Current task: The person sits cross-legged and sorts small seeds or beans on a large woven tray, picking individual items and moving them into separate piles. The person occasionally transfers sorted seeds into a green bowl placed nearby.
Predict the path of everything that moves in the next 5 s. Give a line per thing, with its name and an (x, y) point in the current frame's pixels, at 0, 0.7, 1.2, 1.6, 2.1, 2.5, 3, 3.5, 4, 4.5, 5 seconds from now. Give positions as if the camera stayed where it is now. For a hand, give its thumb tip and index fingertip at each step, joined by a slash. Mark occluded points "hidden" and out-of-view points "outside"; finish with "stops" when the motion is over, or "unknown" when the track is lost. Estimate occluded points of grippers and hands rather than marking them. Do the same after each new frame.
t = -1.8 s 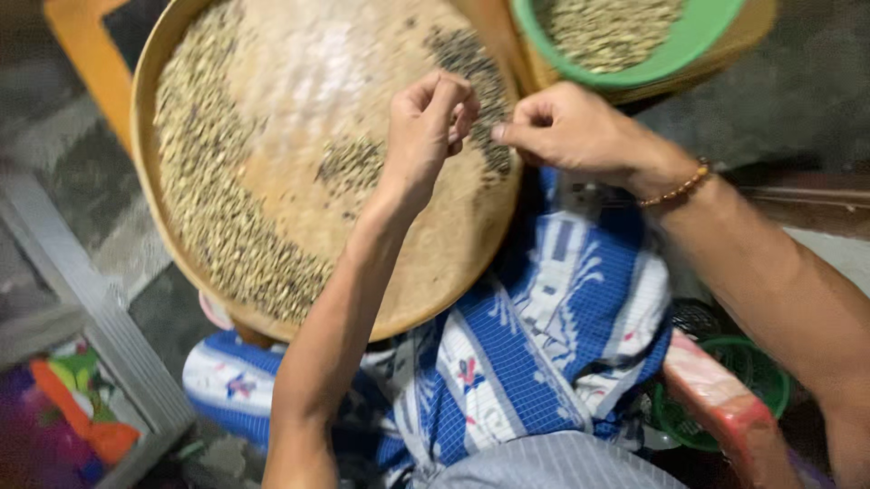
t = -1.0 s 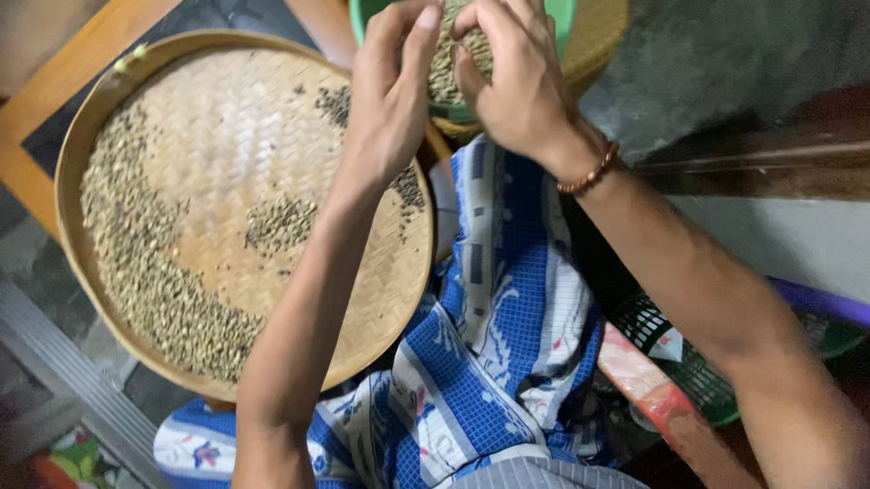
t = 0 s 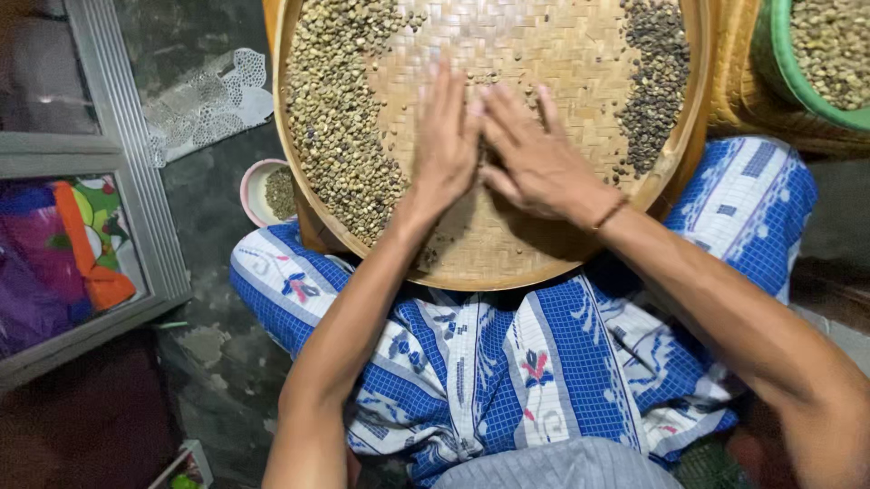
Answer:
small pile of mixed coffee beans: (480, 120) (497, 137) stops
left hand: (477, 101)/(459, 61) (415, 106)/(408, 85) (420, 120)/(413, 120) (436, 103)/(439, 97) (460, 119)/(451, 123) (433, 86)/(432, 91) (458, 110)/(455, 106) (458, 112)/(459, 105) (465, 118)/(464, 116) (467, 90)/(466, 83) (486, 96)/(483, 93)
right hand: (487, 165)/(486, 104) (520, 53)/(528, 50) (514, 84)/(516, 80) (509, 96)/(513, 93) (488, 112)/(492, 107) (485, 113)/(490, 107) (517, 67)/(517, 63) (499, 105)/(503, 102) (529, 59)/(531, 55) (502, 90)/(512, 86) (535, 66)/(536, 61)

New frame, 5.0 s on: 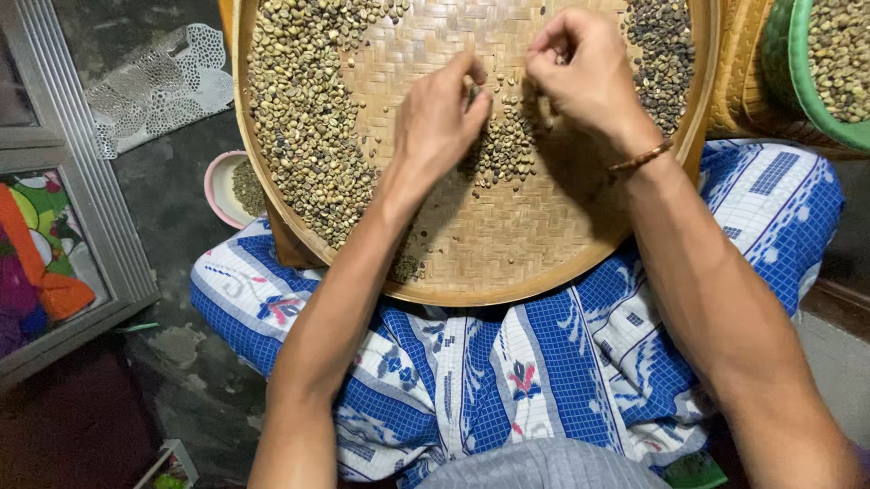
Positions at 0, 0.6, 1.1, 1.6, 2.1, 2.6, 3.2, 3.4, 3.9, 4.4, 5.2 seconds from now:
left hand: (478, 90)/(475, 86) (480, 78)/(483, 81) (472, 98)/(472, 91) (476, 102)/(477, 102) (490, 112)/(487, 125) (485, 100)/(481, 95) (492, 103)/(491, 102) (474, 84)/(476, 90) (489, 109)/(488, 109) (483, 92)/(482, 100) (499, 102)/(495, 103)
right hand: (533, 58)/(534, 52) (534, 62)/(538, 56) (528, 102)/(526, 95) (528, 101)/(526, 101) (553, 69)/(555, 67) (533, 111)/(533, 107) (542, 111)/(541, 107) (534, 112)/(536, 108) (555, 79)/(559, 78) (538, 114)/(541, 112) (532, 99)/(533, 96)

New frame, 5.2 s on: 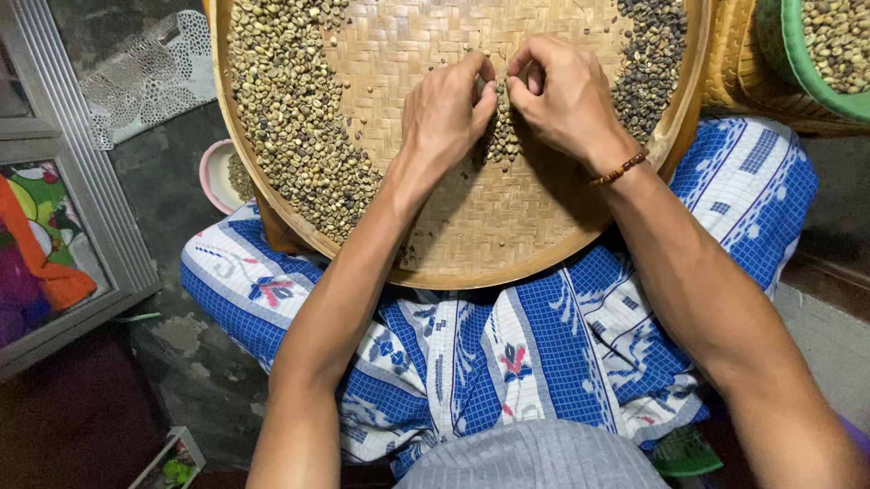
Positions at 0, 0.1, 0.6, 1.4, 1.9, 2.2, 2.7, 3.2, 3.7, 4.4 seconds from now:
left hand: (485, 84)/(482, 85) (485, 83)/(483, 83) (449, 54)/(448, 56) (468, 68)/(473, 67) (482, 65)/(483, 66) (486, 62)/(485, 62) (481, 83)/(482, 68) (504, 106)/(493, 98) (471, 98)/(471, 92) (482, 96)/(478, 96)
right hand: (518, 79)/(519, 76) (519, 76)/(520, 73) (512, 78)/(523, 72) (556, 83)/(559, 80) (547, 72)/(547, 68) (536, 85)/(535, 81) (529, 100)/(528, 99) (541, 92)/(540, 86) (531, 91)/(530, 87) (521, 118)/(523, 116)

